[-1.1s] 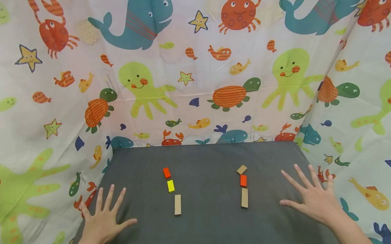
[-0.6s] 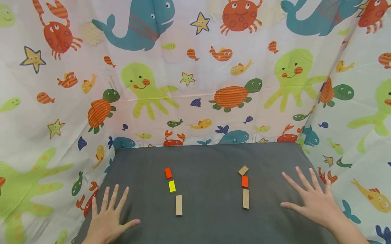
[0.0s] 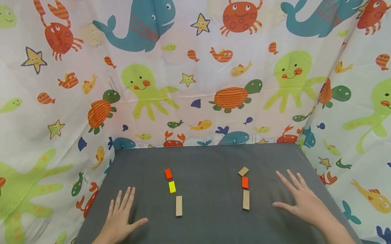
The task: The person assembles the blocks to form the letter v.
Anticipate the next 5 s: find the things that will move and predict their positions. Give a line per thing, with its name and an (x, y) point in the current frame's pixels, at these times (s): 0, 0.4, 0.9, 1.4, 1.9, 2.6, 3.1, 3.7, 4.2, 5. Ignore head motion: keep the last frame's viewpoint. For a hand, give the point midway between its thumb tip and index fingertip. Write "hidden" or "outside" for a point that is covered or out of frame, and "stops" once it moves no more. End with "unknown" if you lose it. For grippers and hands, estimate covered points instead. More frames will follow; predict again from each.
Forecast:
left hand: (144, 200) (147, 198) (153, 198) (162, 199) (166, 198) (179, 200) (181, 201) (182, 202) (184, 205) (185, 204)
right hand: (274, 186) (268, 187) (263, 187) (257, 190) (250, 190) (245, 193) (246, 195) (246, 197) stops

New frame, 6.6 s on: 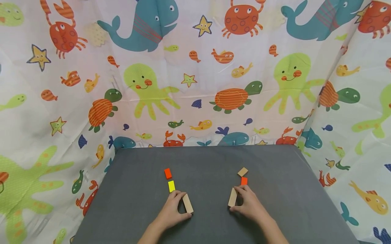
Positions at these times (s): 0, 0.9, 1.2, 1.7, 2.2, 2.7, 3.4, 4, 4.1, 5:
long plain wooden block: (188, 203) (192, 203) (193, 203) (193, 202) (195, 203) (197, 203) (200, 202) stops
long plain wooden block: (233, 197) (226, 198) (224, 199) (221, 199) (220, 201) (217, 199) (214, 201) stops
left hand: (191, 202) (195, 201) (196, 202) (197, 201) (198, 202) (201, 202) (203, 201) stops
right hand: (232, 197) (227, 198) (224, 198) (222, 200) (220, 201) (217, 200) (214, 200) stops

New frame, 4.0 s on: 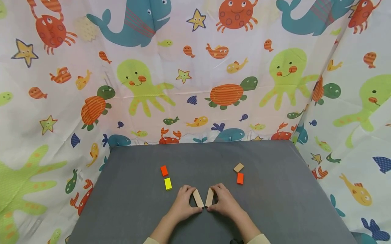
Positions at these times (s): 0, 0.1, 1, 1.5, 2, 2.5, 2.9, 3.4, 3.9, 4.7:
right hand: (210, 197) (210, 197) (210, 197) (210, 194) (213, 188) (219, 185) (225, 182) (230, 178) (235, 177) (239, 177)

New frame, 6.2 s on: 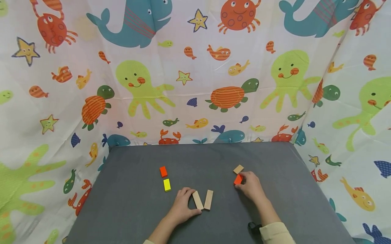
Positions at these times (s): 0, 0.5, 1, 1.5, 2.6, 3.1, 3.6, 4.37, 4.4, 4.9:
small orange-red block: (238, 180) (235, 177) (231, 177) (227, 178) (219, 179) (215, 180) (213, 182) stops
right hand: (238, 179) (234, 177) (231, 177) (226, 177) (219, 179) (215, 180) (213, 181) stops

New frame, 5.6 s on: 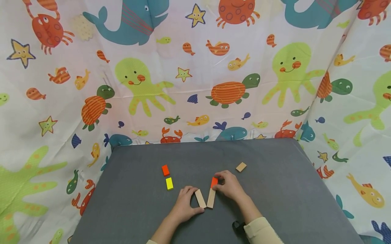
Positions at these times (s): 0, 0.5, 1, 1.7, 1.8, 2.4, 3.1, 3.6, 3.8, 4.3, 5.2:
right hand: (215, 180) (220, 175) (224, 170) (229, 166) (230, 166) (234, 164) (240, 162) (241, 165) (241, 165) (242, 166) (239, 164)

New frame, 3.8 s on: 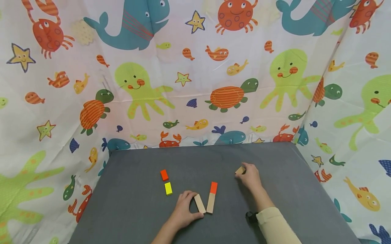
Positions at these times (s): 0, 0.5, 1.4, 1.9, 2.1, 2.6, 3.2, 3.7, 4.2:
short plain wooden block: (241, 170) (240, 171) (236, 169) (233, 169) (230, 169) (226, 171) (222, 172) (219, 173) (216, 175)
right hand: (240, 169) (241, 170) (238, 167) (233, 168) (231, 168) (227, 170) (222, 171) (219, 172) (217, 174)

